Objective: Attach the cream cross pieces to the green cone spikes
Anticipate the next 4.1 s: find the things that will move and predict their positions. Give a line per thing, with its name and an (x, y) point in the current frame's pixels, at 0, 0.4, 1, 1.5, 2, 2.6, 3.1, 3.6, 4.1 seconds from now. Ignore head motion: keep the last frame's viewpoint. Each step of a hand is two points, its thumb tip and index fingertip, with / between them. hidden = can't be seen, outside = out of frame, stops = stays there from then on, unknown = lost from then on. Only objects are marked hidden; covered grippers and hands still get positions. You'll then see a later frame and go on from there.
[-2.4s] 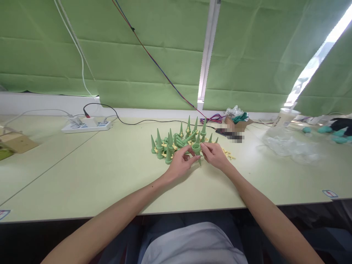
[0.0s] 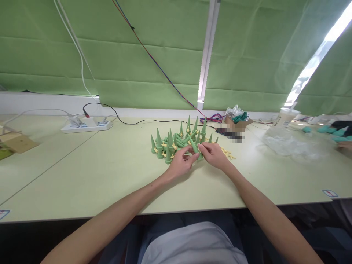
green cone spike: (195, 148) (195, 147) (194, 148) (194, 150) (195, 151) (198, 155) stops
left hand: (200, 154)/(196, 157) (198, 150)/(196, 155) (192, 145)/(194, 162) (192, 145)/(197, 159) (194, 147)/(196, 152) (199, 151)/(195, 149) stops

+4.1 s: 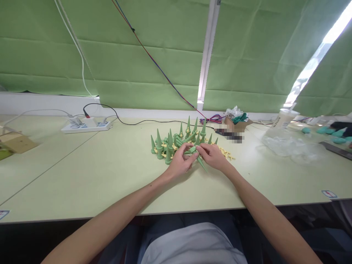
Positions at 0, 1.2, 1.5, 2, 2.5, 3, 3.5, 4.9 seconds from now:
green cone spike: (197, 155) (197, 156) (197, 156) (197, 156) (197, 156) (196, 156) (192, 153) (194, 147)
left hand: (199, 153)/(195, 149) (198, 153)/(194, 148) (198, 154)/(195, 148) (199, 154)/(195, 148) (198, 155)/(194, 148) (192, 146)/(194, 150) (191, 145)/(196, 164) (198, 152)/(194, 154)

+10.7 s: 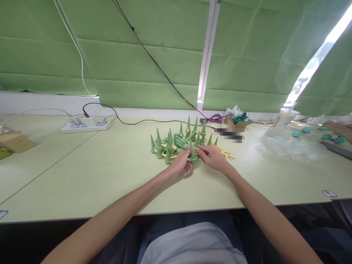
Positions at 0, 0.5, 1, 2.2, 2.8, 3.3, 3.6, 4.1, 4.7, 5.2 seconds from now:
green cone spike: (193, 153) (194, 154) (195, 155) (196, 159) stops
left hand: (192, 145)/(198, 158) (195, 147)/(195, 156) (197, 149)/(196, 151) (200, 156)/(198, 153) (200, 159)/(198, 153) stops

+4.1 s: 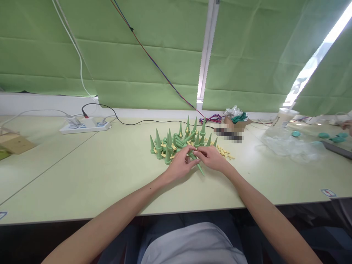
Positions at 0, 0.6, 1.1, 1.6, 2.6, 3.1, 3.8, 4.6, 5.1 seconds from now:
green cone spike: (196, 161) (196, 161) (196, 161) (196, 161) (195, 160) (196, 156) (196, 153) (195, 151) (195, 149)
left hand: (200, 160)/(198, 153) (200, 160)/(198, 153) (200, 160)/(197, 153) (200, 160)/(198, 153) (198, 158)/(195, 149) (197, 152)/(192, 145) (199, 155)/(191, 158) (199, 156)/(191, 160) (199, 154)/(195, 154)
right hand: (195, 152)/(205, 159) (195, 151)/(204, 159) (195, 151)/(205, 159) (195, 152)/(205, 159) (194, 150)/(204, 159) (197, 146)/(205, 155) (199, 145)/(205, 156) stops

